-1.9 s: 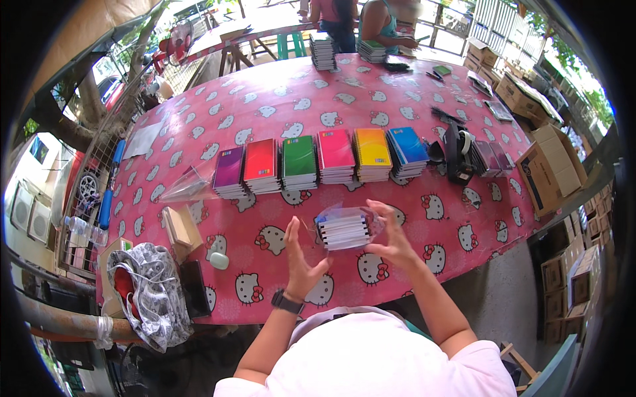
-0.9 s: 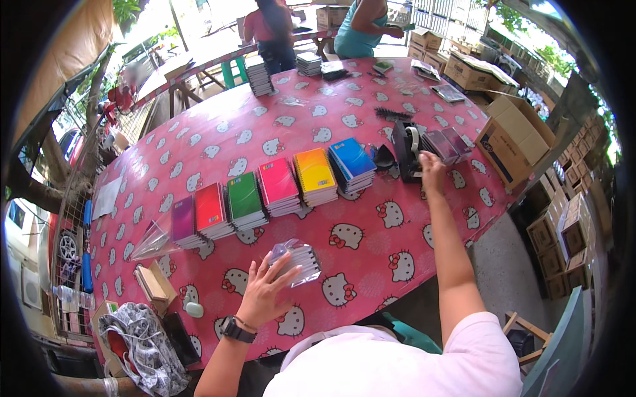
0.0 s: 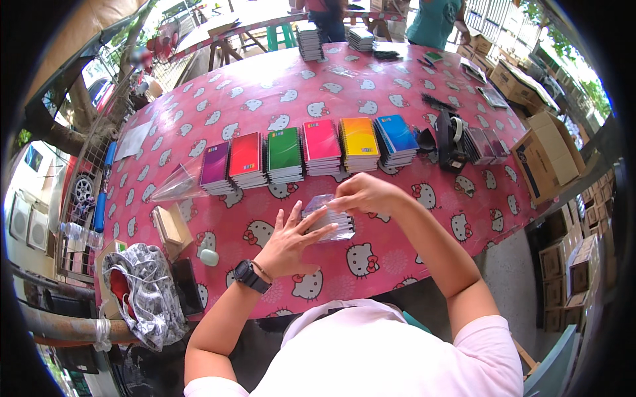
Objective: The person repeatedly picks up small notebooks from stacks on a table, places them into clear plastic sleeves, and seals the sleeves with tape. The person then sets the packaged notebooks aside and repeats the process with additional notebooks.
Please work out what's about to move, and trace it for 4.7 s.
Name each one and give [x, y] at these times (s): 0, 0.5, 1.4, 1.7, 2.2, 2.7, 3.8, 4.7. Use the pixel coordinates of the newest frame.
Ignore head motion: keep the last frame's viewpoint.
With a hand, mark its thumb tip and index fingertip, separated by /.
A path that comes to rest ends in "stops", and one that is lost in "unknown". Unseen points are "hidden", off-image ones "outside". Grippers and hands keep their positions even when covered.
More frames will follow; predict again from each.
plastic-wrapped bundle of small spiral notebooks: [330, 220] [329, 218] [329, 226] [331, 225] [326, 229] [329, 228] [351, 217] [340, 227]
left hand: [310, 270]/[336, 228] [318, 221]/[307, 200] [322, 228]/[319, 216] [319, 235]/[300, 213] [345, 258]/[335, 225] [345, 260]/[337, 225] [346, 245]/[314, 197] [331, 208]/[335, 188]
right hand: [331, 205]/[338, 210] [333, 212]/[337, 205] [326, 224]/[335, 216] [326, 213]/[331, 210] [461, 149]/[464, 153] [408, 160]/[406, 164] [356, 254]/[352, 224] [369, 244]/[362, 231]

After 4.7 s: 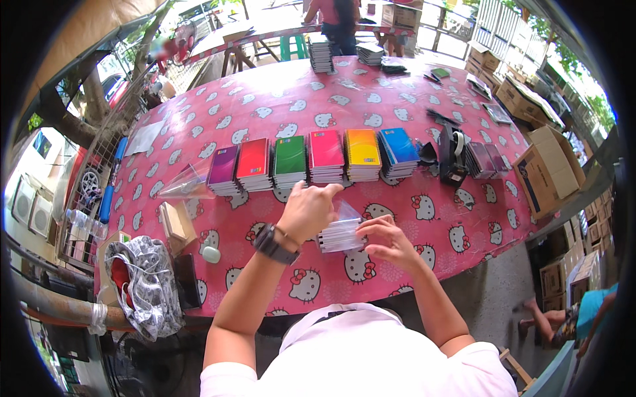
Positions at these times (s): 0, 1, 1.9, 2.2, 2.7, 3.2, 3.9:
left hand: [332, 213]/[337, 195] [308, 262]/[329, 237] [310, 266]/[345, 246] [313, 264]/[346, 244] [318, 269]/[347, 246] [330, 250]/[321, 203] [336, 238]/[335, 208]
right hand: [366, 250]/[361, 238] [363, 275]/[339, 256] [460, 157]/[462, 163] [452, 186]/[451, 190] [332, 225]/[344, 230] [375, 221]/[381, 212] [352, 241]/[343, 217]

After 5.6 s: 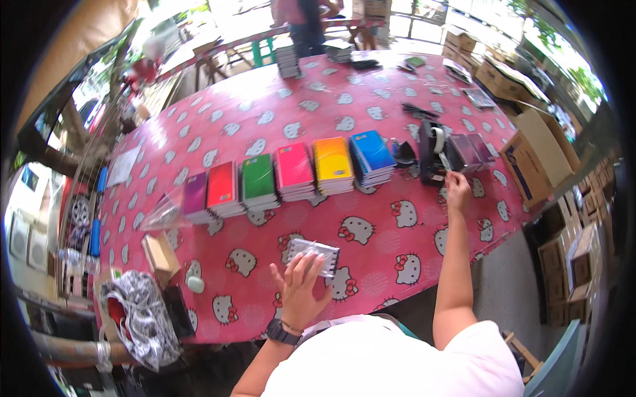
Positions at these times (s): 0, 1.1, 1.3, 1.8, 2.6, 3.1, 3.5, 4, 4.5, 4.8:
plastic-wrapped bundle of small spiral notebooks: [314, 258] [325, 255] [320, 254] [456, 196] [484, 144] stops
clear plastic wrapping sheet: [165, 211] [165, 211] [165, 211] [165, 211] [165, 211] [158, 214] [152, 212] [255, 251] [310, 263] [302, 265]
left hand: [327, 288]/[321, 259] [334, 282]/[336, 244] [317, 276]/[324, 232] [434, 209]/[413, 173] [314, 276]/[303, 267] [218, 347]/[214, 343] [206, 300]/[199, 293] [261, 253]/[225, 249] [268, 268]/[259, 259] [265, 250]/[259, 237]
right hand: [446, 171]/[445, 173] [317, 242]/[329, 238] [326, 234]/[332, 235] [446, 217]/[473, 195] [316, 205]/[309, 203] [182, 239]/[178, 222] [162, 230]/[166, 217] [312, 278]/[291, 281] [316, 262]/[311, 237] [320, 257]/[306, 236]

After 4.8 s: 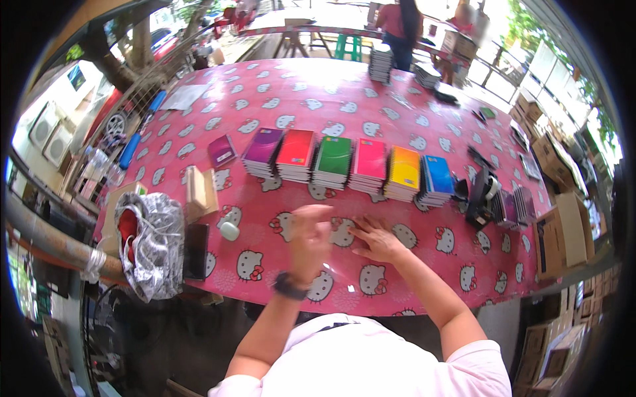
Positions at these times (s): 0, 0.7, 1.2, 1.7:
clear plastic wrapping sheet: [343, 253] [322, 244] [311, 234] [309, 233]
left hand: [319, 226]/[320, 211] [327, 261]/[327, 243] [331, 244]/[331, 238] [332, 249]/[332, 243]
right hand: [356, 253]/[350, 229] [337, 278]/[336, 242] [329, 253]/[329, 242] [254, 161]/[246, 152]

